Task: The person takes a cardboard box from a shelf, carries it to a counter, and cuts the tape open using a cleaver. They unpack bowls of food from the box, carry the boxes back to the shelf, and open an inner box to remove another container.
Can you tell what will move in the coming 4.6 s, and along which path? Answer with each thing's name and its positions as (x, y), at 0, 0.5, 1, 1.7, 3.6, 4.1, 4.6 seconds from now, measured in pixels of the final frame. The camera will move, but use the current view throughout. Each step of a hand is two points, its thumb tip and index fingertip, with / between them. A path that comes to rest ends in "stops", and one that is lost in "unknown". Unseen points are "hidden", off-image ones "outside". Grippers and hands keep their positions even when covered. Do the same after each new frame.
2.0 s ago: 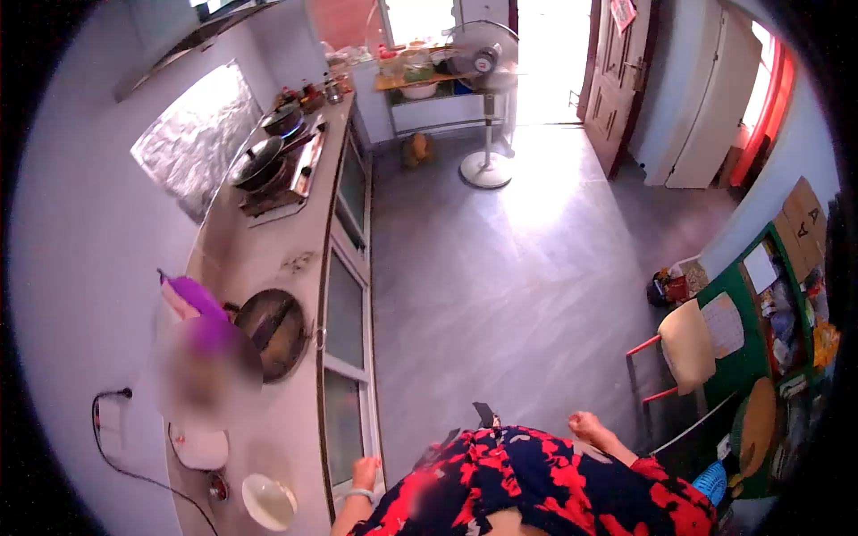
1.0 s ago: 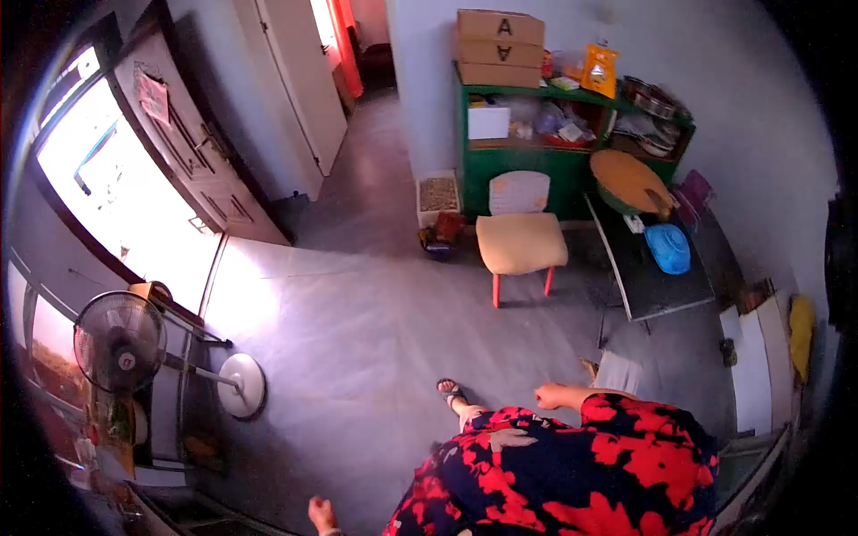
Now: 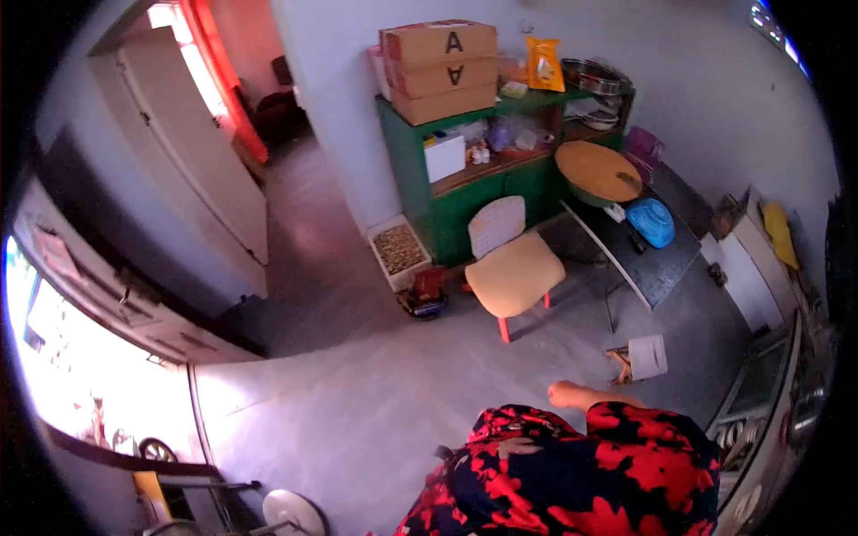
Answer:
cardboard box with red printing: (440, 71) (440, 71) (440, 71) (440, 71) (394, 69) (388, 87) (385, 142)
left hand: (378, 493)/(375, 491) (387, 430)/(385, 427) (339, 368)/(330, 364) (353, 70)/(361, 82) (420, 62)/(395, 88) (444, 69)/(438, 101) unknown
right hand: (552, 402)/(550, 399) (560, 357)/(562, 359) (525, 244)/(534, 236) (511, 69)/(508, 75) unknown

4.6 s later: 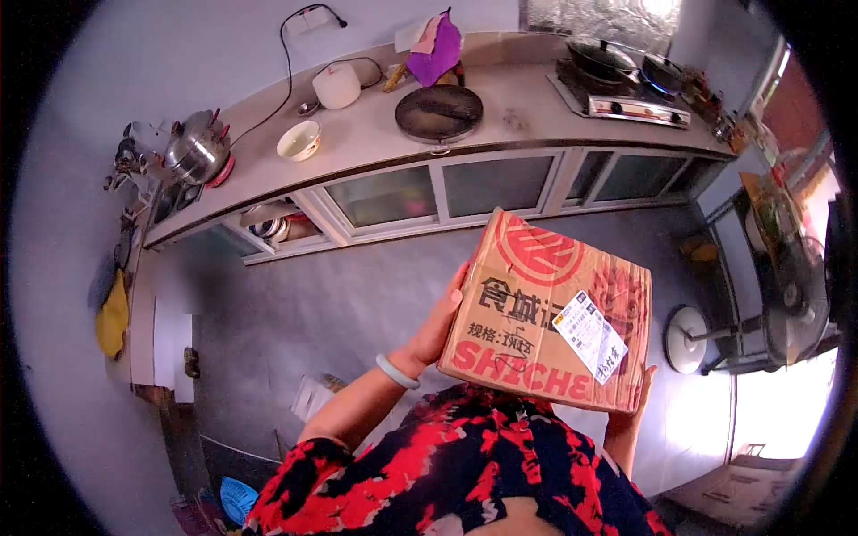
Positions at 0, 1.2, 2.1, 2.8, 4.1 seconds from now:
cardboard box with red printing: (550, 311) (550, 333) (552, 336) (693, 404) (639, 365)
cleaver with patterned blade and black handle: (442, 110) (442, 110) (442, 110) (442, 110) (757, 356)
right hand: (651, 365)/(630, 354) (653, 330)/(633, 310) (659, 326)/(640, 303) (772, 396)/(757, 387) (756, 381)/(751, 390)

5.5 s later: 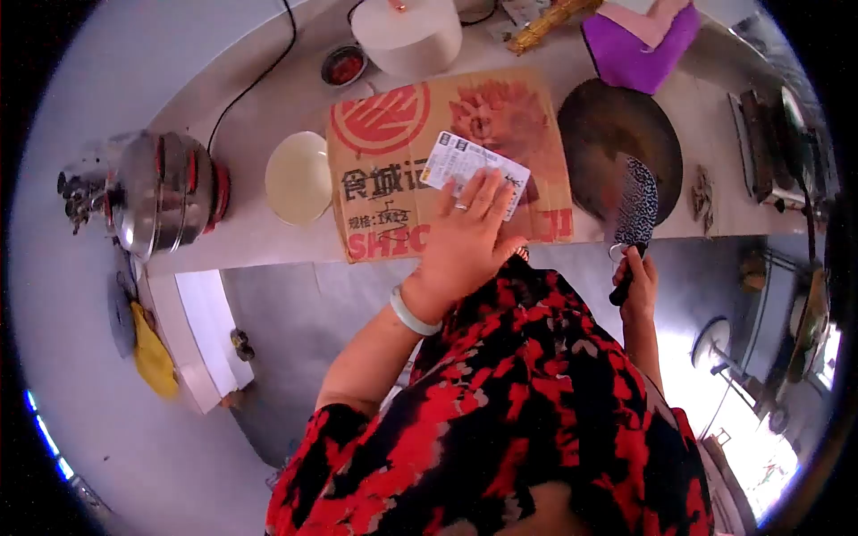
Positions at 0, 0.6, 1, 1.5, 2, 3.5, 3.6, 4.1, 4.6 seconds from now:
cardboard box with red printing: (449, 166) (428, 167) (414, 168) (448, 163) (460, 172) (412, 175) (390, 176) (417, 173) (430, 166)
cleaver with patterned blade and black handle: (634, 214) (591, 202) (574, 202) (544, 181) (540, 171) (527, 236) (533, 243) (577, 221) (553, 196)
left hand: (518, 238)/(506, 187) (456, 233)/(431, 186) (372, 230)/(346, 195) (357, 209)/(376, 203) (380, 187)/(395, 189) (325, 214)/(303, 165) (324, 215)/(297, 164) (401, 271)/(410, 219) (451, 289)/(470, 242)
right hand: (631, 247)/(625, 255) (611, 241)/(606, 248) (604, 248)/(597, 254) (581, 212)/(593, 205) (566, 207)/(580, 207) (513, 268)/(518, 274) (529, 278)/(529, 287) (592, 276)/(580, 269) (595, 241)/(578, 252)

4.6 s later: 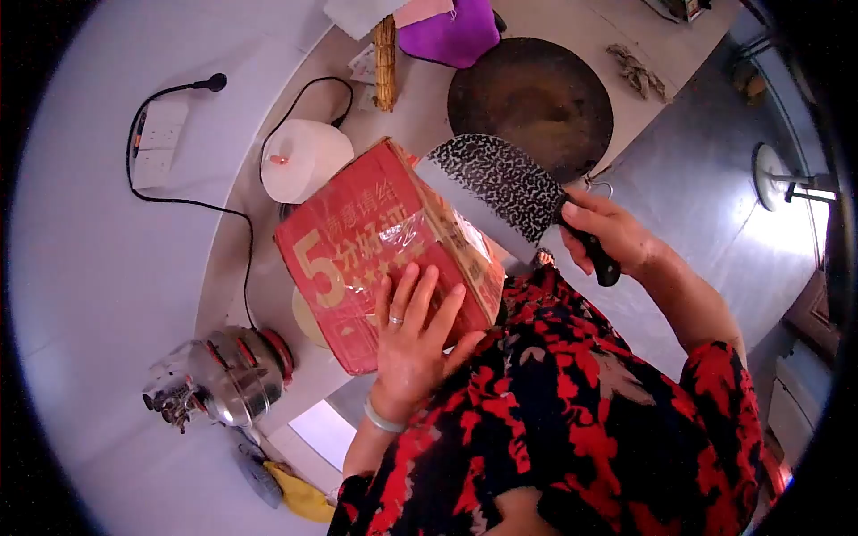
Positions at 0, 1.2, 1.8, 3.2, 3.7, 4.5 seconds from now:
cardboard box with red printing: (386, 252) (386, 243) (356, 263) (358, 256) (360, 259) (412, 223)
cleaver with patterned blade and black handle: (500, 196) (507, 186) (500, 174) (502, 136) (503, 166) (580, 213)
left hand: (473, 331)/(457, 288) (470, 326)/(455, 280) (463, 316)/(443, 274) (467, 306)/(442, 267) (405, 303)/(386, 273) (445, 225)/(417, 178)
right hand: (564, 204)/(561, 222) (572, 179)/(582, 204) (554, 154)/(573, 173) (546, 117)/(584, 129) (568, 169)/(592, 184) (618, 246)/(613, 255)

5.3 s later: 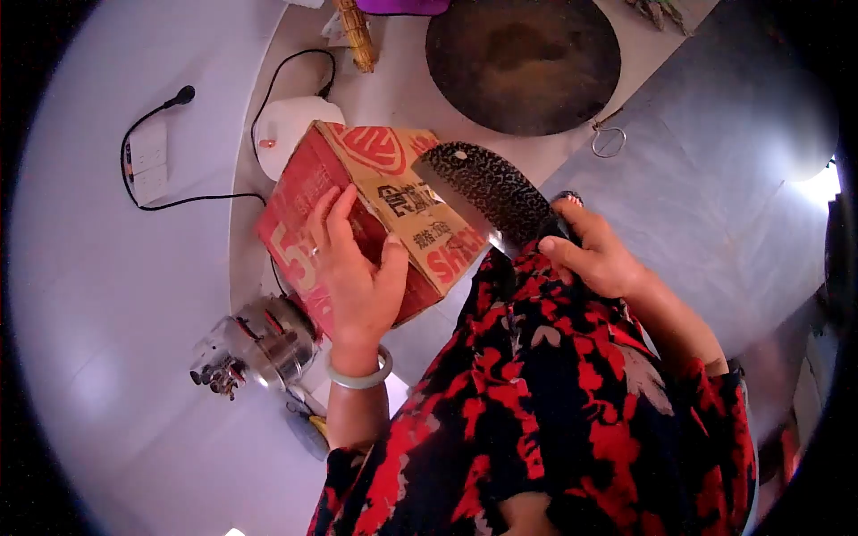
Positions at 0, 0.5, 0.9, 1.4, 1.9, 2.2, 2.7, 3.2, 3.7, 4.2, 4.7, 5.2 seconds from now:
cardboard box with red printing: (369, 221) (390, 215) (389, 205) (358, 214) (334, 232) (330, 240) (339, 258) (349, 270) (331, 262) stops
cleaver with patterned blade and black handle: (489, 196) (511, 174) (518, 150) (436, 140) (407, 157) (403, 160) (393, 171) (382, 184) (352, 160) (329, 156) (332, 171) (368, 175)
left hand: (386, 239)/(353, 191) (384, 246)/(356, 189) (384, 243)/(349, 181) (383, 245)/(354, 200) (385, 247)/(350, 209) (387, 248)/(347, 214) (411, 253)/(367, 226) (424, 261)/(378, 233) (408, 251)/(365, 226) (410, 251)/(366, 221) (393, 249)/(363, 228) (391, 256)/(357, 231)
right hand: (543, 243)/(542, 232) (550, 221)/(552, 206) (568, 184)/(559, 189) (473, 208)/(457, 192) (435, 226)/(436, 205) (428, 232)/(442, 211) (427, 229)/(451, 212) (408, 225)/(442, 213) (381, 211)/(419, 193) (360, 200)/(397, 180) (366, 209)/(405, 185) (421, 241)/(444, 241)

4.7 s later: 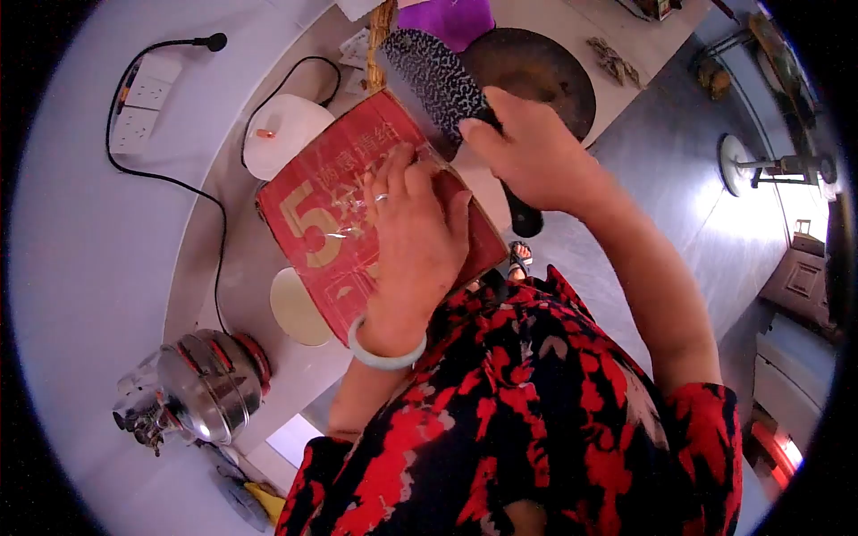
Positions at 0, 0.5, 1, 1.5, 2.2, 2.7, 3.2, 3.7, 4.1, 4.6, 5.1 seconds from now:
cardboard box with red printing: (378, 214) (381, 213) (380, 210) (375, 208) (385, 216) (386, 223) (377, 220) (377, 230) (364, 227) (367, 226) hidden
cleaver with patterned blade and black handle: (432, 91) (472, 97) (453, 95) (450, 98) (436, 95) (417, 79) (399, 75) (423, 79) (427, 103) (491, 152) (488, 134)
left hand: (457, 194)/(434, 163) (455, 201)/(428, 165) (450, 208)/(427, 168) (446, 209)/(428, 172) (452, 196)/(431, 168) (444, 190)/(429, 165) (438, 188)/(422, 167) (427, 202)/(370, 140) (424, 200)/(360, 133) (424, 201)/(361, 130) unknown
right hand: (470, 122)/(490, 121) (516, 158)/(528, 167) (492, 146)/(511, 154) (483, 152)/(501, 160) (459, 132)/(475, 137) (435, 105)/(451, 112) (413, 93)/(427, 101) (441, 100)/(452, 116) (464, 113)/(477, 134) (563, 161)/(579, 177) (550, 135)/(573, 156)

